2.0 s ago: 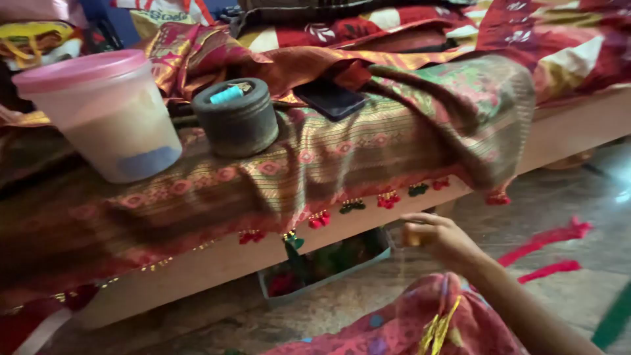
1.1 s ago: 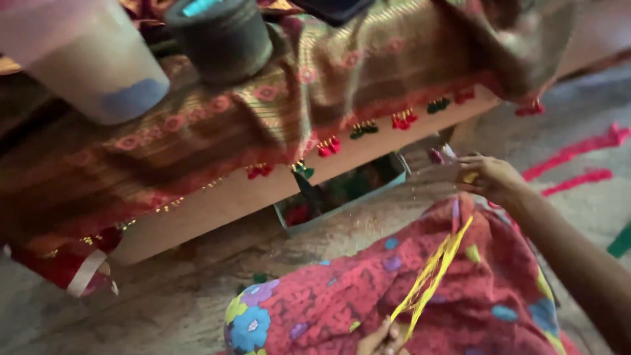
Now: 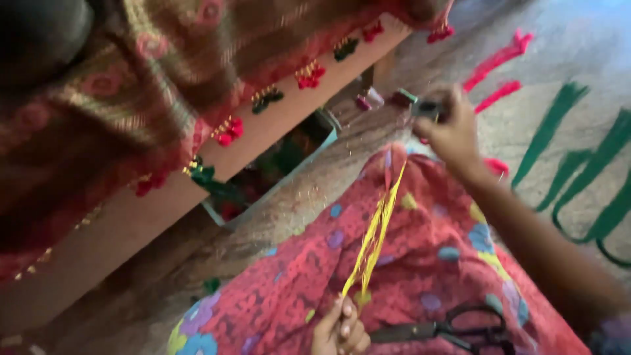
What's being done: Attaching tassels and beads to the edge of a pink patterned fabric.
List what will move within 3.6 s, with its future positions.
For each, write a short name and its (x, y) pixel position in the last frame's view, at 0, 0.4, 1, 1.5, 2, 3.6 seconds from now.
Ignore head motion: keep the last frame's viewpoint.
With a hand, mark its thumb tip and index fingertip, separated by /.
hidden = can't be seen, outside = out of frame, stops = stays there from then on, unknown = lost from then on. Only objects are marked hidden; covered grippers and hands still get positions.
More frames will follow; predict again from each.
bundle of gold thread: (376, 235) (389, 204) (369, 227) (359, 245) (366, 257) (386, 237)
spool of gold thread: (427, 109) (307, 266) (395, 178) (445, 128) (309, 234) (389, 352)
left hand: (332, 296)/(343, 305) (343, 291)/(355, 301) (323, 282)/(333, 292) (309, 304)/(317, 315) (327, 293)/(342, 306) (385, 304)/(389, 319)
right hand: (417, 118)/(424, 95) (325, 272)/(321, 250) (318, 195)/(311, 178) (434, 134)/(445, 120) (300, 240)/(285, 220) outside

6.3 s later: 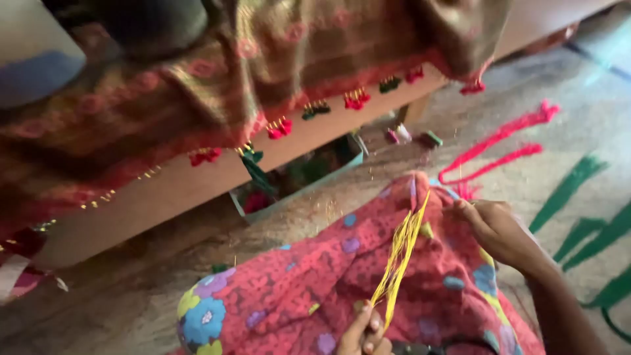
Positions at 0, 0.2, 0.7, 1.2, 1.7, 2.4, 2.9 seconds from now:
bundle of gold thread: (401, 256) (414, 260) (422, 261) (430, 274) (419, 259) (427, 257) (450, 256)
left hand: (368, 313)/(371, 327) (387, 318)/(395, 332) unknown
right hand: (460, 208)/(447, 205) (446, 212)/(435, 222) (423, 216)/(415, 222) (436, 343)/(439, 334) outside (423, 246)/(417, 258) (464, 329)/(453, 346)

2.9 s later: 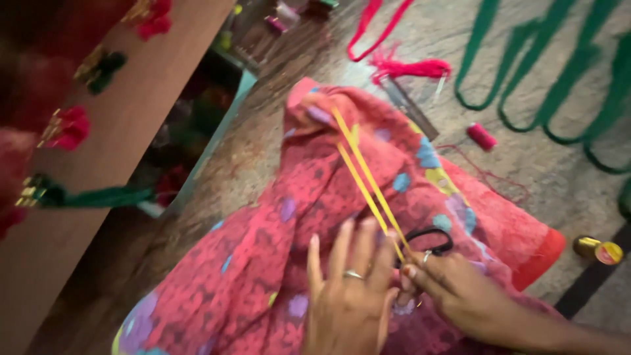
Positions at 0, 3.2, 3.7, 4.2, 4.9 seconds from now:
bundle of gold thread: (371, 187) (277, 154) (245, 169) (243, 156) (237, 174)
large black-handled scissors: (419, 247) hidden hidden (370, 153) (387, 137)
left hand: (391, 287)/(370, 229) (208, 161)/(218, 154) (201, 153)/(213, 150) (199, 146)/(211, 138) (207, 172)/(142, 121)

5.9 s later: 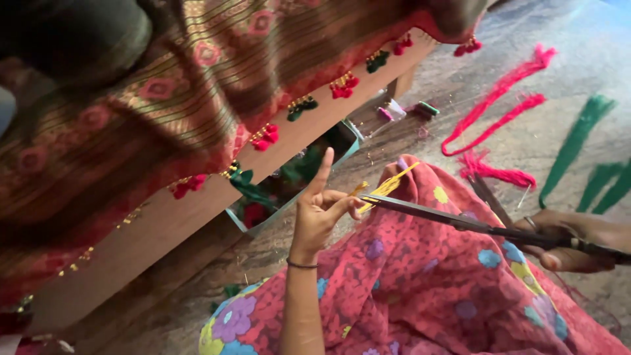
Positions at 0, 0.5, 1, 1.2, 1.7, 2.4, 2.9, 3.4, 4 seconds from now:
bundle of gold thread: (385, 187) (386, 189) (385, 187) (385, 187) (386, 189) (385, 189) (386, 187) (375, 195) (353, 180)
large black-handled scissors: (465, 223) (463, 226) (463, 223) (463, 223) (462, 224) (448, 239) (442, 227) (470, 211) (458, 233)
left hand: (353, 197)/(329, 151) (354, 201)/(333, 157) (355, 200)/(334, 156) (352, 198)/(327, 155) (355, 203)/(332, 158) (354, 197)/(340, 160) (355, 194)/(362, 187) (345, 194)/(354, 190) (300, 184)/(303, 178)
right hand: (550, 265)/(548, 252) (542, 268)/(533, 254) (544, 267)/(535, 249) (545, 266)/(539, 252) (535, 266)/(528, 247) (539, 280)/(504, 294) (518, 282)/(485, 264) (523, 242)/(503, 260) (500, 262)/(482, 288)

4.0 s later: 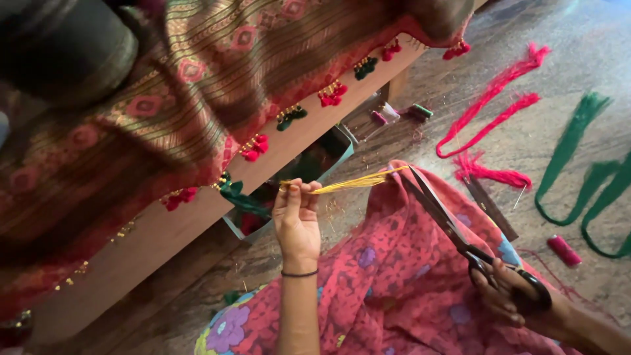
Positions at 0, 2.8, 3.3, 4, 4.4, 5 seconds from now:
bundle of gold thread: (347, 184) (363, 213) (273, 282) (274, 329) (278, 341) (274, 345)
large black-handled scissors: (455, 234) hidden hidden (363, 329) (372, 326) (384, 324)
left hand: (293, 190)/(296, 184) (283, 279)/(286, 264) (242, 346)/(245, 336) outside outside outside

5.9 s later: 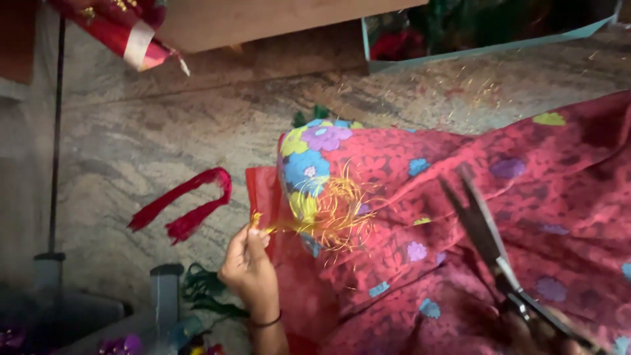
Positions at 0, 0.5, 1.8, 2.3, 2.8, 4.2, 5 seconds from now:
bundle of gold thread: (325, 219) (323, 215) (346, 121) outside outside outside hidden
large black-handled scissors: (501, 270) (451, 273) hidden hidden hidden hidden (502, 264)
left hand: (252, 234)/(252, 224) (249, 226)/(249, 217) (225, 23)/(258, 9) outside outside outside (438, 243)/(437, 236)
right hand: outside/(575, 316) (553, 336)/(510, 304) (449, 198)/(418, 195) outside outside outside (486, 274)/(494, 248)

